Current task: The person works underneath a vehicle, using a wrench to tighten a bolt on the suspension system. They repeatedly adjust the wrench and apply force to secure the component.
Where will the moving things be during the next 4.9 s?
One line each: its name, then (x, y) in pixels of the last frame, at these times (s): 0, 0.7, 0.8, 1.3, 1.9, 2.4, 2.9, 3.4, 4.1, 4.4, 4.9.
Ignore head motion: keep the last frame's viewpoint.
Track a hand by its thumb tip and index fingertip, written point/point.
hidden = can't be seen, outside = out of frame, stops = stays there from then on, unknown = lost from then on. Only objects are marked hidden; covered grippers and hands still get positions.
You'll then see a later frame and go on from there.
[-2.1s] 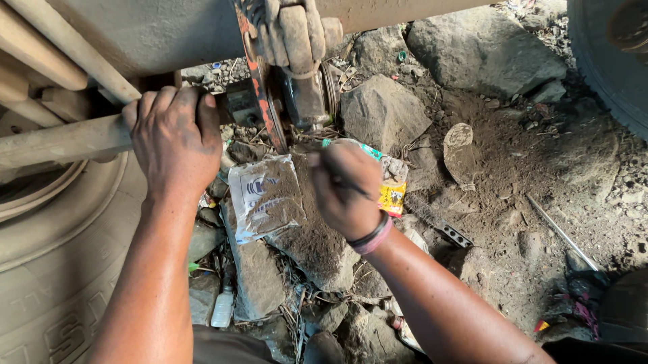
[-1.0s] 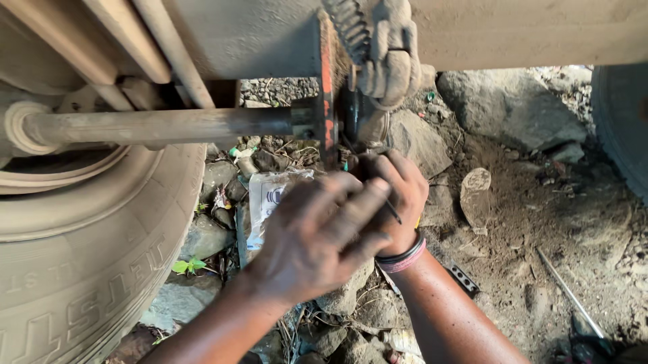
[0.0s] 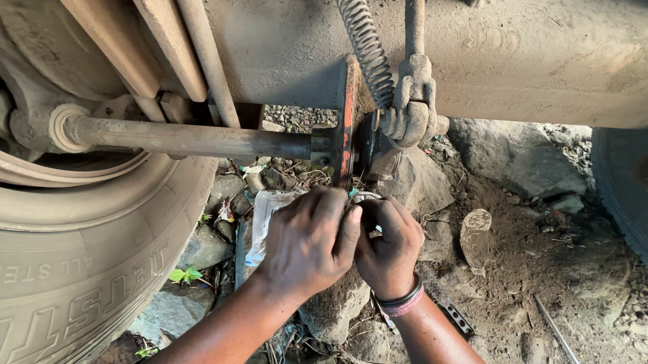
thin dark metal wrench: (361, 172) (358, 168) (357, 169) (369, 179) (363, 170) (363, 163) (364, 149) (361, 167) (363, 163) (360, 167) (364, 142)
left hand: (356, 208)/(344, 204) (369, 197)/(350, 202) (368, 196)/(351, 197) (315, 150)/(308, 134) (311, 145)/(294, 141) (312, 144)/(292, 138) stops
right hand: (357, 211)/(362, 206) (364, 211)/(367, 208) (371, 207)/(366, 207) (356, 196)/(348, 195) (361, 194)/(353, 190) (364, 193)/(361, 183) (369, 175)/(358, 177) (363, 191)/(358, 185) (366, 187)/(362, 183) (358, 197)/(359, 188) (362, 172)/(358, 167)

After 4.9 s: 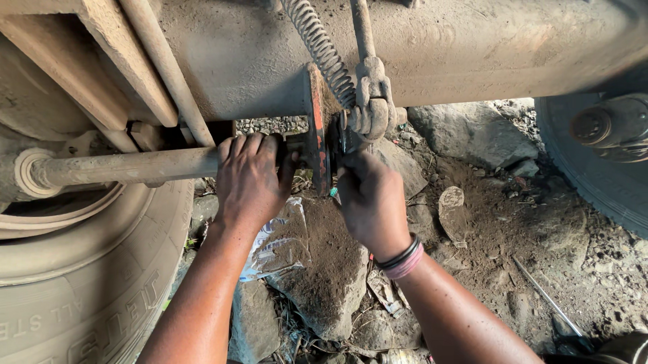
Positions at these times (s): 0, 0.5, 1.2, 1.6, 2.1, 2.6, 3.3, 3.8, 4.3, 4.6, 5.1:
thin dark metal wrench: (342, 144) (342, 162) (337, 155) (335, 143) hidden hidden (354, 171) (343, 142) (412, 168) (438, 112) (408, 70)
right hand: (345, 171)/(340, 167) (346, 181)/(344, 178) (348, 169)/(336, 168) (339, 157)/(330, 161) (332, 117)/(327, 124) (335, 112)/(329, 114) (366, 197)/(369, 190) (332, 164)/(341, 162) (465, 193)/(459, 185) (465, 111)/(461, 115) (371, 56)/(366, 50)

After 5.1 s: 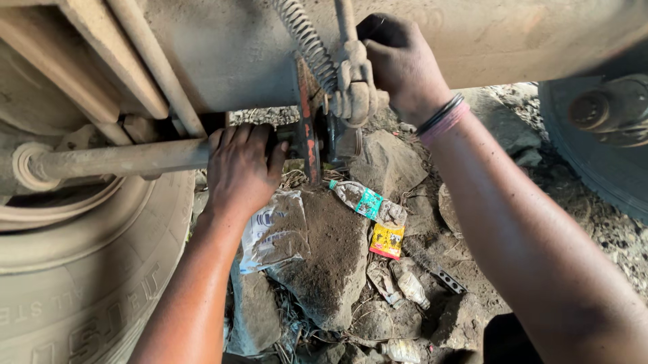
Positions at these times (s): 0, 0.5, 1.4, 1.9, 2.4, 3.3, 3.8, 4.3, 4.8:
thin dark metal wrench: (391, 57) (364, 19) (357, 8) hidden hidden hidden hidden hidden hidden
right hand: (356, 46)/(350, 39) (334, 57)/(333, 39) (352, 36)/(340, 41) (349, 28)/(338, 44) (343, 39)/(335, 48) (342, 39)/(334, 53) (330, 30)/(325, 39) (341, 39)/(331, 50) (328, 36)/(323, 43)

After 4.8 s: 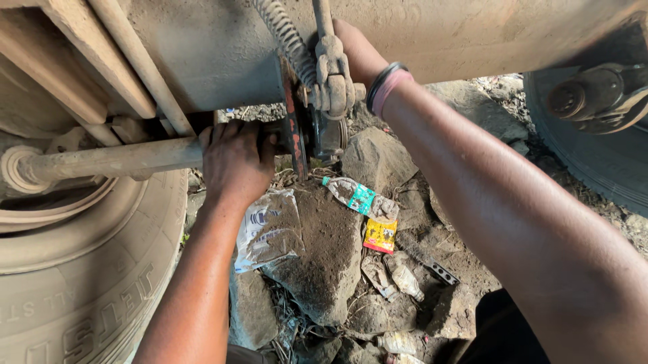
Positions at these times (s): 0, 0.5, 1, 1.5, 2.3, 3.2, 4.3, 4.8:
thin dark metal wrench: hidden hidden (342, 19) hidden hidden hidden (348, 31) (336, 29)
right hand: (320, 37)/(315, 44) (320, 34)/(317, 48) (329, 39)/(318, 34) (324, 40)/(314, 53) (328, 51)/(324, 45) (321, 85)/(321, 65) (335, 53)/(325, 56) (325, 62)/(326, 65)

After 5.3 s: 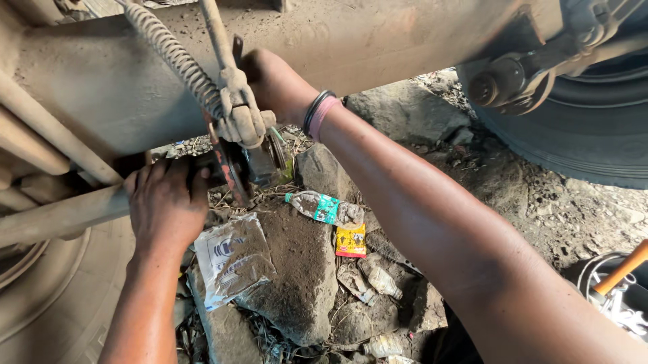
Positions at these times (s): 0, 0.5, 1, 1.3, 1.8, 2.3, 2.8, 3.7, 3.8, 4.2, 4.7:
thin dark metal wrench: (238, 53) (229, 56) (239, 51) (214, 70) (244, 105) (285, 155) (273, 183) (242, 167) (241, 166) (245, 163) (246, 158)
left hand: (202, 170)/(190, 167) (200, 170)/(187, 164) (199, 171)/(187, 167) (200, 171)/(188, 168) (202, 174)/(188, 172) (211, 173)/(196, 168) (245, 193)/(236, 170) (225, 173)/(190, 163) (229, 176)/(195, 175) (228, 176)/(196, 180) (237, 182)/(200, 180)
right hand: (237, 90)/(241, 89) (231, 90)/(234, 87) (231, 83)/(234, 83) (230, 78)/(226, 85) (240, 90)/(234, 88) (298, 153)/(295, 157) (265, 178)/(267, 173) (260, 185)/(277, 190) (255, 185)/(271, 188) (243, 181)/(263, 193) (250, 177)/(267, 183)

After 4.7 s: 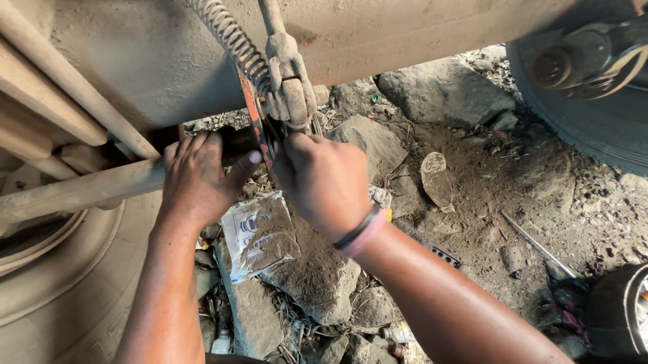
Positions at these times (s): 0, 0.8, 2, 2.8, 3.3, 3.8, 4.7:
thin dark metal wrench: (275, 131) (283, 141) (283, 130) (282, 149) (280, 130) stops
right hand: (278, 153)/(296, 161) (287, 169)/(302, 172) (286, 147)/(301, 165) (288, 153)/(302, 169) (278, 162)/(291, 165) (275, 142)/(288, 161) (265, 152)/(287, 165)

